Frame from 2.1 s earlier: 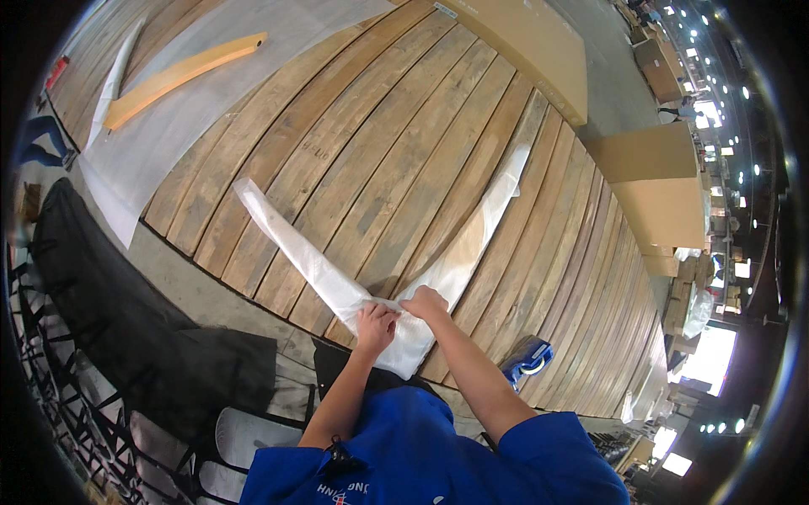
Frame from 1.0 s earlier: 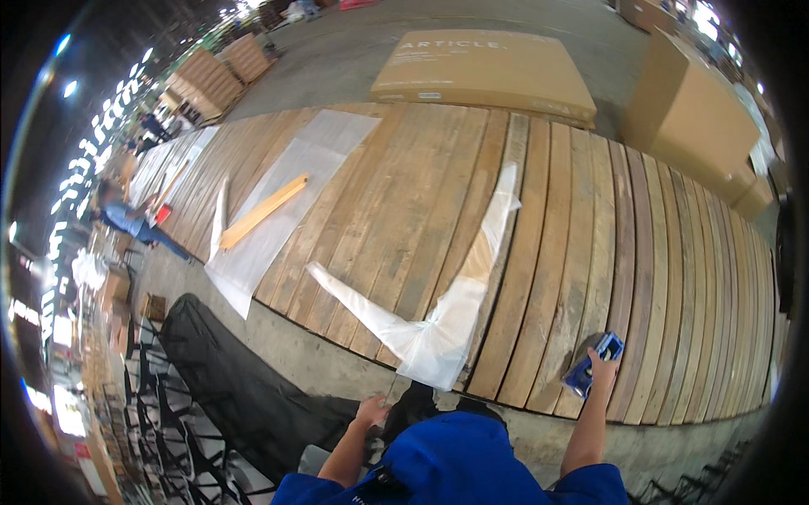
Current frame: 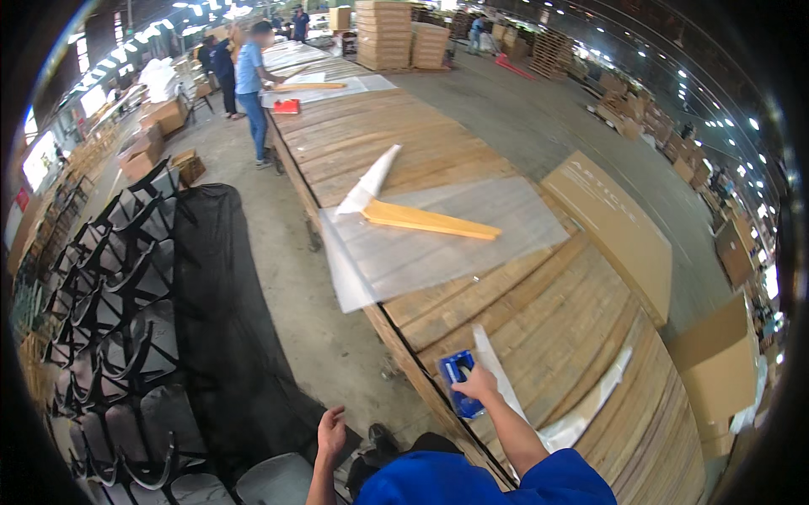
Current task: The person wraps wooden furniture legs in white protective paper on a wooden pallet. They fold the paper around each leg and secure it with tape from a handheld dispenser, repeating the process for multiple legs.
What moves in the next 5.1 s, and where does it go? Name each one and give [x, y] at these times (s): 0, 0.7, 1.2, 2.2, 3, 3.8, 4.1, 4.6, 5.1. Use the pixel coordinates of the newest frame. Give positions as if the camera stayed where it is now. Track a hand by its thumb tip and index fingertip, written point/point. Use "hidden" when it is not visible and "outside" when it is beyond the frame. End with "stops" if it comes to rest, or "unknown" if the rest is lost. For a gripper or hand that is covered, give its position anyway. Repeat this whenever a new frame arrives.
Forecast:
blue tape dispenser: [461, 384] [445, 357] [456, 350] stops
L-shaped wooden furniture leg: [398, 216] [398, 216] [395, 233] [443, 211] [447, 201] [447, 201] [447, 201] [445, 210] [445, 203]
white protective wrapping sheet: [436, 240] [436, 240] [436, 240] [436, 240] [439, 259] [452, 232] [461, 233] [459, 238] [461, 205]
left hand: [342, 420]/[343, 410] [381, 205]/[399, 198] [373, 179]/[363, 171] [394, 184]/[385, 184] [332, 223]/[331, 223] [412, 172]/[415, 180] [420, 191]/[425, 193] [448, 221]/[454, 223] [435, 208]/[446, 212]
right hand: [452, 387]/[475, 370] [444, 367]/[478, 354] [409, 240]/[421, 261] [453, 202]/[471, 212] [371, 293]/[374, 312] [469, 249]/[466, 252] [467, 239]/[470, 249] [441, 261]/[440, 273] [418, 185]/[425, 184]

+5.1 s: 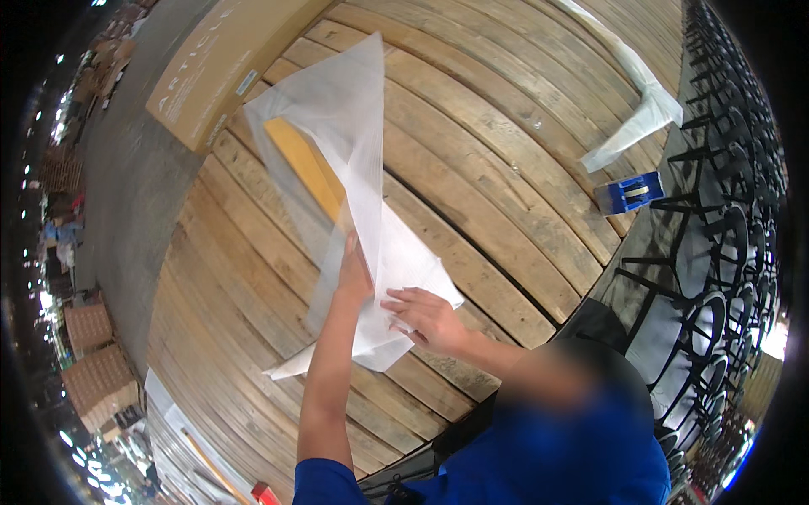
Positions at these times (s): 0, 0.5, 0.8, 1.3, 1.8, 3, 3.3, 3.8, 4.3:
L-shaped wooden furniture leg: [369, 246] [361, 242] [356, 230] [357, 216] [352, 229] [305, 274] [304, 306] [278, 323] [280, 401]
white protective wrapping sheet: [354, 215] [348, 218] [343, 194] [346, 194] [310, 213] [274, 109] [270, 157] [198, 252] [191, 352]
left hand: [384, 262]/[381, 239] [416, 341]/[408, 327] [408, 244]/[374, 225] [410, 249]/[378, 230] [407, 246]/[373, 228] [370, 349]/[354, 305] [379, 369]/[355, 326] [338, 348]/[272, 315] [252, 415]/[257, 366]
right hand: [398, 325]/[392, 312] [409, 340]/[401, 326] [416, 343]/[409, 333] [293, 112]/[299, 120] [255, 196]/[256, 173] [142, 189]/[151, 196] [82, 107]/[93, 118] unknown

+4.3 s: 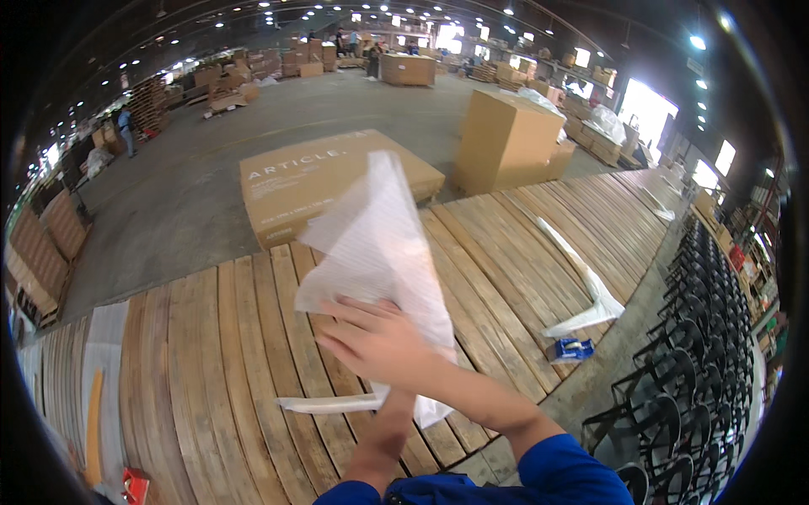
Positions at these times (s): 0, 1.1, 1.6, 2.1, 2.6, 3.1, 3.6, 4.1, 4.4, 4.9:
blue tape dispenser: [573, 350] [573, 350] [573, 350] [542, 353] [533, 361] stops
L-shaped wooden furniture leg: [417, 309] [425, 350] [447, 386] [427, 386] [447, 379] [445, 387] [451, 421] [453, 470] [433, 437] [422, 321]
white protective wrapping sheet: [392, 271] [386, 319] [429, 388] [409, 387] [432, 382] [429, 392] [428, 442] [434, 496] [405, 456] [388, 293]
left hand: [398, 310]/[401, 301] [426, 346]/[394, 318] [345, 393]/[332, 367] [322, 394]/[318, 370] [386, 404]/[348, 368] [384, 415]/[348, 380] [422, 450]/[401, 428] [415, 456]/[417, 456] [418, 428]/[410, 420] [438, 350]/[428, 302]
right hand: [331, 336]/[339, 329] [448, 352]/[448, 336] [541, 360]/[541, 341] [536, 362]/[544, 354] [535, 373]/[535, 380] [539, 398]/[543, 401] [505, 383]/[505, 388] [466, 450]/[476, 442] [454, 422]/[467, 412] [446, 351]/[458, 330]

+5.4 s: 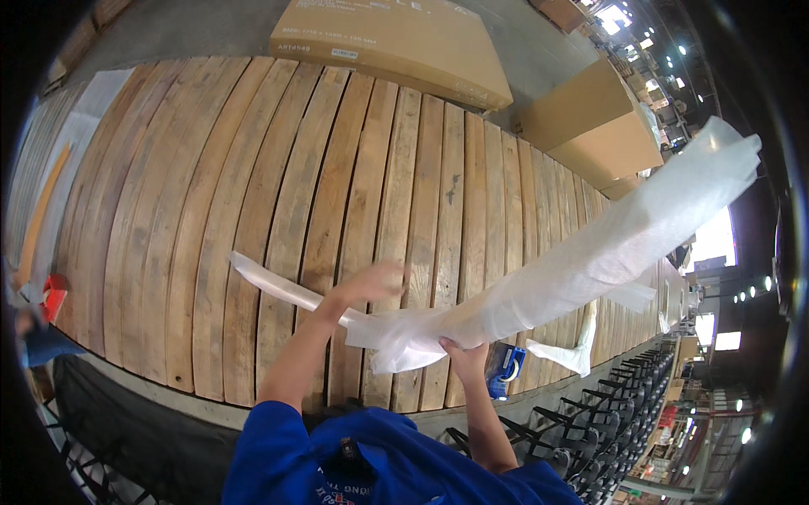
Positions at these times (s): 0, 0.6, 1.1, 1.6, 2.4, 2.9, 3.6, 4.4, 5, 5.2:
L-shaped wooden furniture leg: [487, 316] [450, 321] [415, 339] [401, 330] [393, 340] stops
white protective wrapping sheet: [544, 288] [482, 290] [442, 318] [425, 310] [411, 317] stops
left hand: [405, 293]/[409, 278] [377, 345]/[372, 342] [360, 369]/[351, 362] [353, 360]/[351, 349] [334, 362]/[339, 355] [324, 361]/[324, 351] [327, 377]/[335, 361] [345, 382]/[352, 365] [345, 382]/[349, 367] [354, 378]/[349, 365]
right hand: [439, 341]/[459, 319] [438, 341]/[454, 326] [422, 334]/[424, 329] [410, 320]/[418, 320] [482, 377]/[486, 377] [492, 380]/[489, 382] [457, 410]/[457, 414] [354, 358]/[376, 364] [364, 369]/[371, 378] [367, 370]/[368, 378]

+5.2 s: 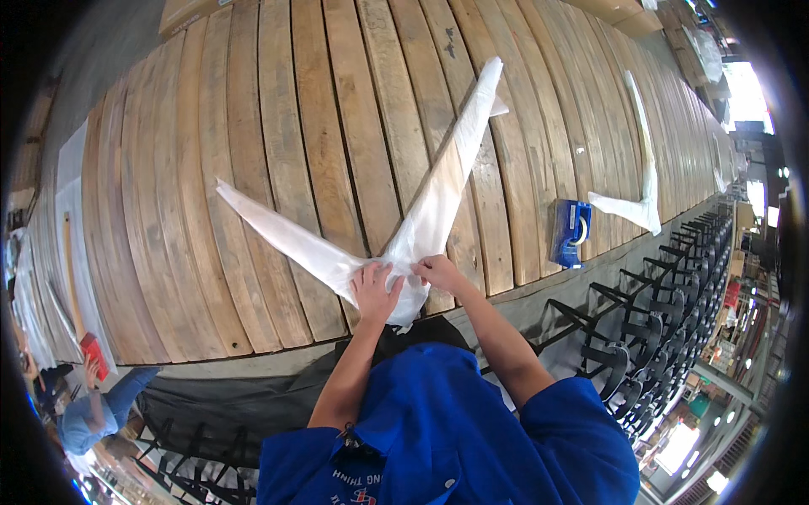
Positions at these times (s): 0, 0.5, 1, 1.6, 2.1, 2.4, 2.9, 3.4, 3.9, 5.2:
L-shaped wooden furniture leg: [427, 225] [427, 225] [427, 225] [427, 225] [427, 225] [427, 225] [427, 225] [427, 225] [427, 225] [452, 220]
white protective wrapping sheet: [441, 196] [441, 196] [441, 196] [441, 196] [441, 196] [441, 196] [441, 196] [441, 196] [441, 196] [477, 179]
left hand: [400, 280]/[390, 266] [400, 272]/[387, 265] [394, 269]/[387, 264] [393, 277]/[389, 265] [382, 277]/[377, 258] [374, 276]/[367, 257] [369, 276]/[364, 255] [376, 280]/[376, 257] [402, 286]/[400, 258] [332, 213]/[303, 221]
right hand: [412, 266]/[417, 275] [412, 266]/[413, 274] [410, 269]/[413, 275] [432, 282]/[446, 289] [570, 258]/[575, 257] [566, 247]/[563, 250] [553, 271]/[554, 275] [436, 282]/[437, 283] [439, 271]/[444, 273] [439, 203]/[475, 212]

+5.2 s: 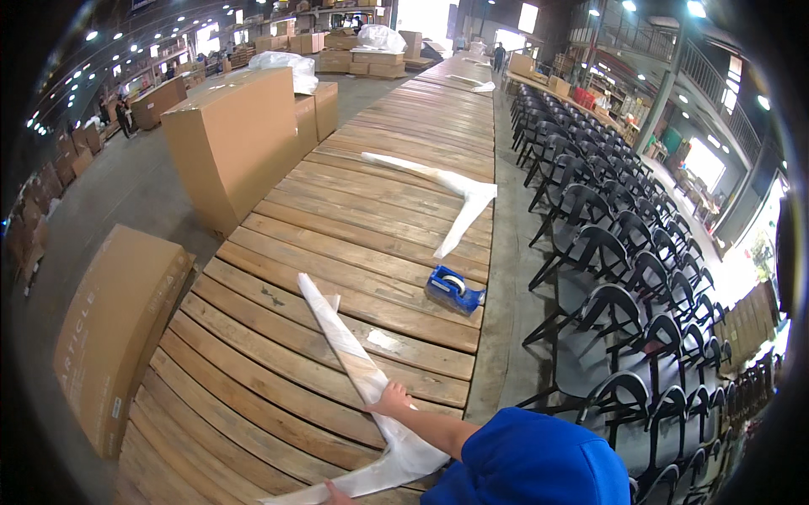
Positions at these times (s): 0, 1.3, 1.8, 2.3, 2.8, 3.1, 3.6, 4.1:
blue tape dispenser: [455, 289] [455, 289] [455, 289] [455, 289] [455, 289] [455, 289] [455, 289] [462, 258]
L-shaped wooden furniture leg: [386, 407] [667, 227] [650, 163] [586, 145] [483, 124] [446, 144] [451, 155] [470, 163]
white protective wrapping sheet: [364, 372] [679, 230] [658, 159] [600, 135] [475, 109] [432, 134] [435, 148] [456, 156]
left hand: [331, 478]/[322, 498] [549, 394]/[485, 407] [564, 242]/[528, 227] [515, 189]/[508, 191] [471, 205]/[471, 217] [467, 216]/[464, 227] [484, 238]/[482, 245] [508, 334]/[506, 338]
right hand: [367, 409]/[393, 383] [639, 291]/[630, 253] [653, 231]/[662, 202] [598, 157]/[615, 151] [481, 143]/[485, 132] [445, 166]/[447, 157] [435, 184]/[434, 170] [432, 274]/[425, 259]

